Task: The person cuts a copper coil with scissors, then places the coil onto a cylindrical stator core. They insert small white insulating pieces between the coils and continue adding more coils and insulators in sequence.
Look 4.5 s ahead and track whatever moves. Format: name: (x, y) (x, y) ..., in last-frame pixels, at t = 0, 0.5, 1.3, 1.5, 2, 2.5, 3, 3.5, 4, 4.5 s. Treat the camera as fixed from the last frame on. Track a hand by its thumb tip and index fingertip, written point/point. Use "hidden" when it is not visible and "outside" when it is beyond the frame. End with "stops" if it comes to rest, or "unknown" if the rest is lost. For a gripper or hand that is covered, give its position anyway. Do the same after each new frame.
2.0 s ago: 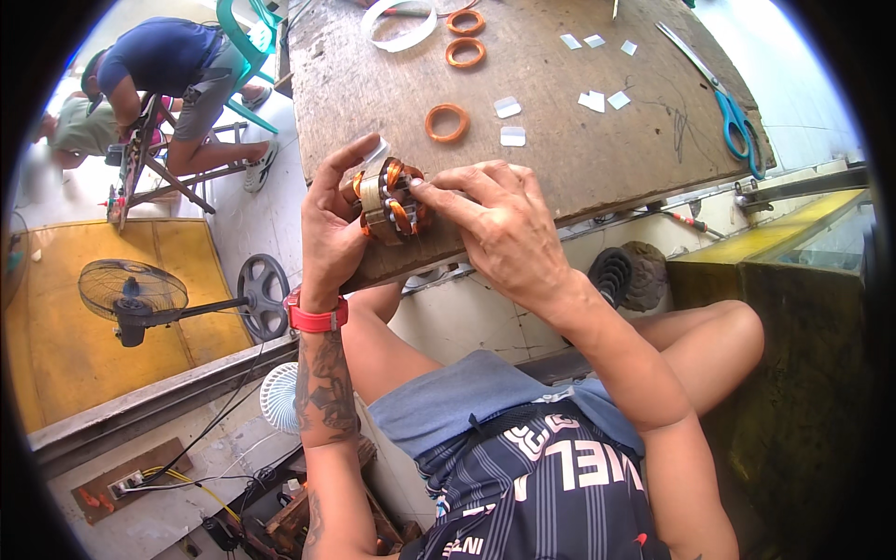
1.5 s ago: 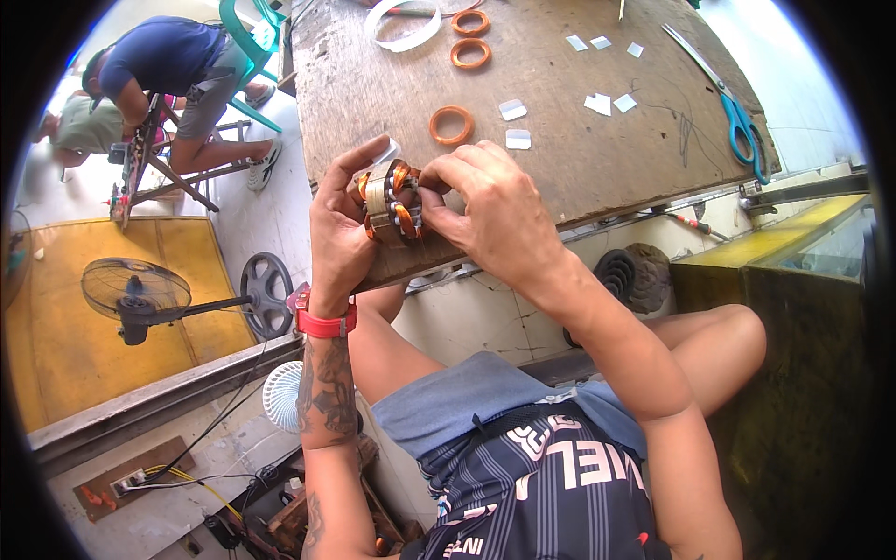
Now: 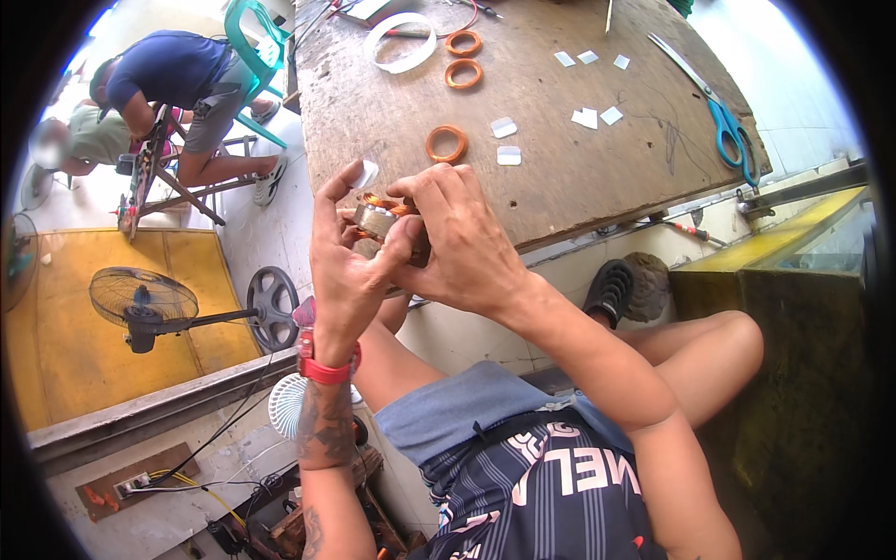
stator core with copper windings: (384, 224) (390, 231) (405, 220) stops
white insulating piece: (364, 174) (360, 183) (391, 167) (388, 171) (391, 160) (345, 246) hidden hidden hidden hidden
white insulating piece: (508, 155) (508, 155) (508, 155) (508, 155) (508, 155) (514, 151) (524, 167) (478, 316) (470, 323) (459, 326)
white insulating piece: (503, 127) (503, 127) (503, 127) (503, 127) (503, 127) (503, 127) (503, 127) (503, 127) (488, 139) (449, 317)
left hand: (412, 221)/(358, 168) (410, 217)/(351, 176) (409, 197)/(385, 157) (385, 187)/(380, 161) (401, 186)/(389, 155) (328, 253)/(327, 236) (377, 236)/(383, 211) (461, 329)/(460, 311) (461, 331)/(455, 311) (453, 337)/(446, 320)
right hand: (386, 262)/(398, 192) (402, 262)/(421, 208) (459, 255)/(435, 227) (460, 258)/(433, 229) (453, 237)/(435, 200) (521, 157)/(528, 146) (536, 172)/(547, 164) (497, 321)/(491, 305) (495, 141)/(499, 130) (479, 320)/(464, 300)

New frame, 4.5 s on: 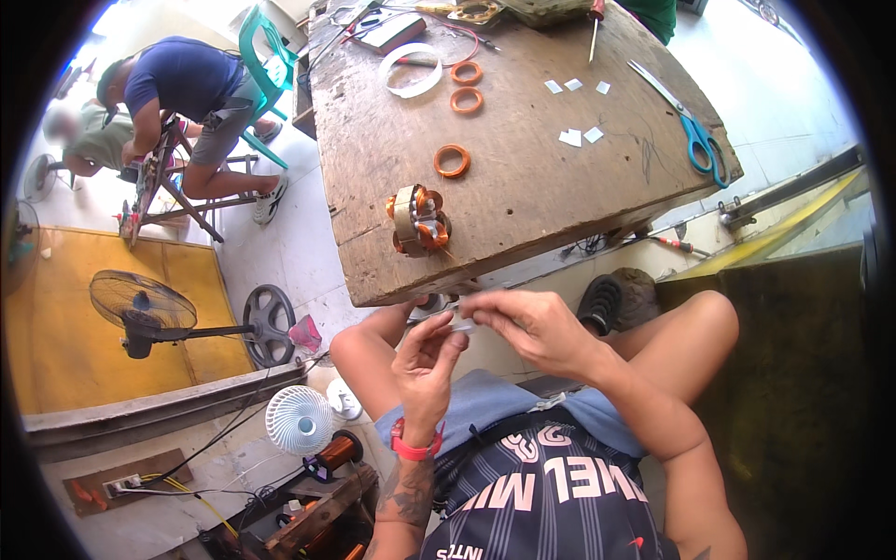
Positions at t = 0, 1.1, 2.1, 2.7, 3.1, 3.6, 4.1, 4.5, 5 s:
stator core with copper windings: (419, 220) (416, 220) (450, 222) (450, 222) (450, 222) (450, 222) (450, 222) (450, 222) (420, 217)
copper wire coil: (451, 161) (451, 161) (477, 163) (473, 203) (467, 210) (464, 220) (465, 221) (456, 224) (451, 217)
left hand: (455, 337)/(448, 321) (387, 237)/(388, 220) (448, 195)/(437, 156) (448, 211)/(454, 182) (446, 210)/(452, 191) (446, 212)/(458, 195) (448, 216)/(454, 196) (436, 227)/(433, 199) (382, 250)/(389, 233)
right hand: (480, 317)/(467, 299) (507, 404)/(504, 392) (486, 176)/(490, 157) (483, 225)/(484, 188) (476, 239)/(467, 216) (476, 249)/(461, 231) (477, 247)/(464, 228) (473, 247)/(459, 228) (468, 244)/(461, 225)

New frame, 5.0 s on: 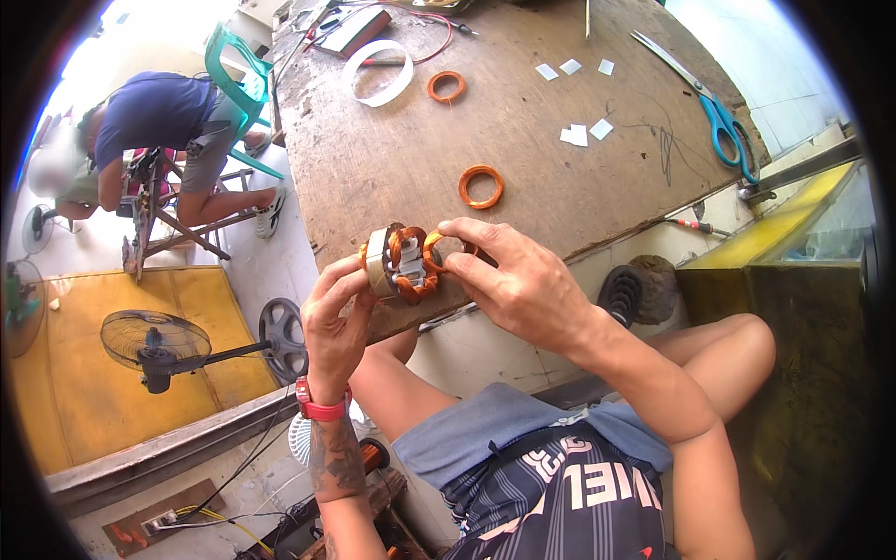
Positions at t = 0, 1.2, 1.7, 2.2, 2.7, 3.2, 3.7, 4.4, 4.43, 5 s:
copper wire coil: (440, 249) (423, 254) (419, 256) hidden hidden hidden hidden hidden hidden hidden
left hand: (372, 286)/(376, 268) (386, 280)/(396, 252) (380, 283)/(395, 251) (369, 290)/(370, 258) (370, 293)/(384, 277) (367, 276)/(364, 244) (387, 260)/(389, 230) (416, 312)/(388, 283) (417, 314)/(390, 285) (463, 451)/(407, 393)
right hand: (463, 275)/(453, 255) (457, 281)/(450, 261) (458, 276)/(434, 254) (424, 280)/(423, 257) (467, 288)/(433, 263) (431, 260)/(421, 241) (426, 261)/(426, 235) (436, 267)/(422, 236) (437, 268)/(423, 237) (551, 215)/(562, 164)

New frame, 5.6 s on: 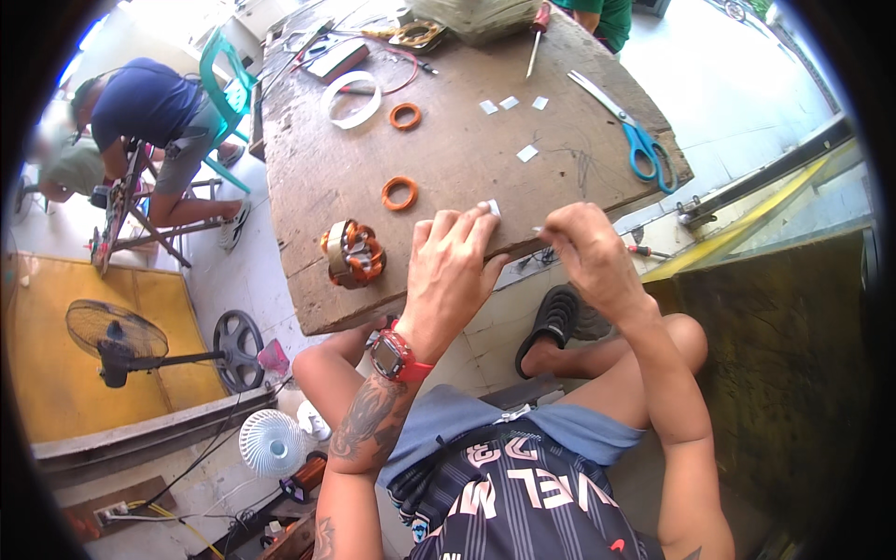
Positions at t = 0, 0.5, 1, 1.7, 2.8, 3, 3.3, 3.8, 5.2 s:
white insulating piece: (491, 207) (437, 297) (437, 307) (436, 327) hidden hidden hidden hidden hidden
white insulating piece: (539, 230) (448, 294) (443, 304) (439, 331) (420, 231) (425, 227) (431, 222) (441, 215) (441, 215)
left hand: (504, 247)/(500, 217) (428, 305)/(422, 283) (440, 321)/(432, 294) (437, 342)/(428, 325) (344, 301)/(319, 277) (374, 296)/(345, 269) (373, 294)/(343, 270) (369, 288)/(346, 265) (370, 293)/(350, 264)
right hand: (545, 237)/(544, 223) (464, 294)/(458, 276) (452, 311)/(447, 292) (452, 335)/(445, 322) (426, 243)/(418, 228) (384, 256)/(384, 243) (379, 267)/(372, 249) (443, 212)/(439, 202) (394, 275)/(389, 258)

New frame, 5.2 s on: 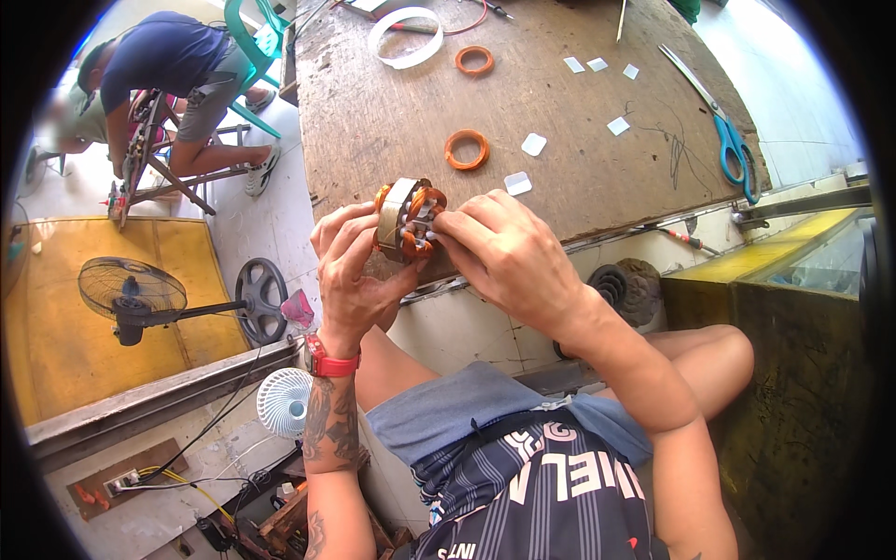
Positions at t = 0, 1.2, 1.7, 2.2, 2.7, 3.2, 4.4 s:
left hand: (417, 261)/(397, 227) (415, 258)/(397, 221) (374, 319)/(359, 296) (435, 371)/(431, 362) (386, 207)/(390, 185) (384, 211)/(388, 189) (409, 214)/(403, 165)
right hand: (452, 247)/(448, 226) (461, 261)/(444, 230) (470, 323)/(462, 293) (475, 386)/(452, 371) (465, 197)/(470, 172) (431, 209)/(439, 185) (448, 226)/(445, 201)

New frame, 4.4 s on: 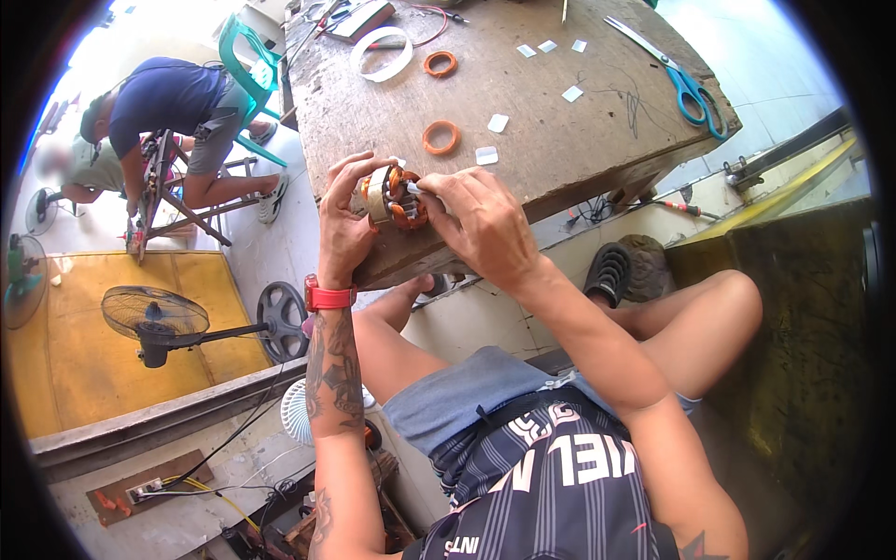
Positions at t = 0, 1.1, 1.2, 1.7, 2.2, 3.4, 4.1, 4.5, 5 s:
left hand: (401, 203)/(391, 161) (402, 205)/(392, 163) (401, 207)/(392, 164) (400, 244)/(346, 178) (391, 191)/(351, 145) (383, 183)/(385, 136) (362, 158)/(393, 133) (368, 150)/(389, 129) (360, 215)/(364, 206)
right hand: (434, 205)/(426, 182) (444, 219)/(414, 186) (448, 221)/(412, 186) (470, 207)/(464, 182) (439, 241)/(449, 181) (485, 159)/(490, 137) (453, 230)/(426, 204) (460, 199)/(436, 168) (509, 169)/(504, 158)

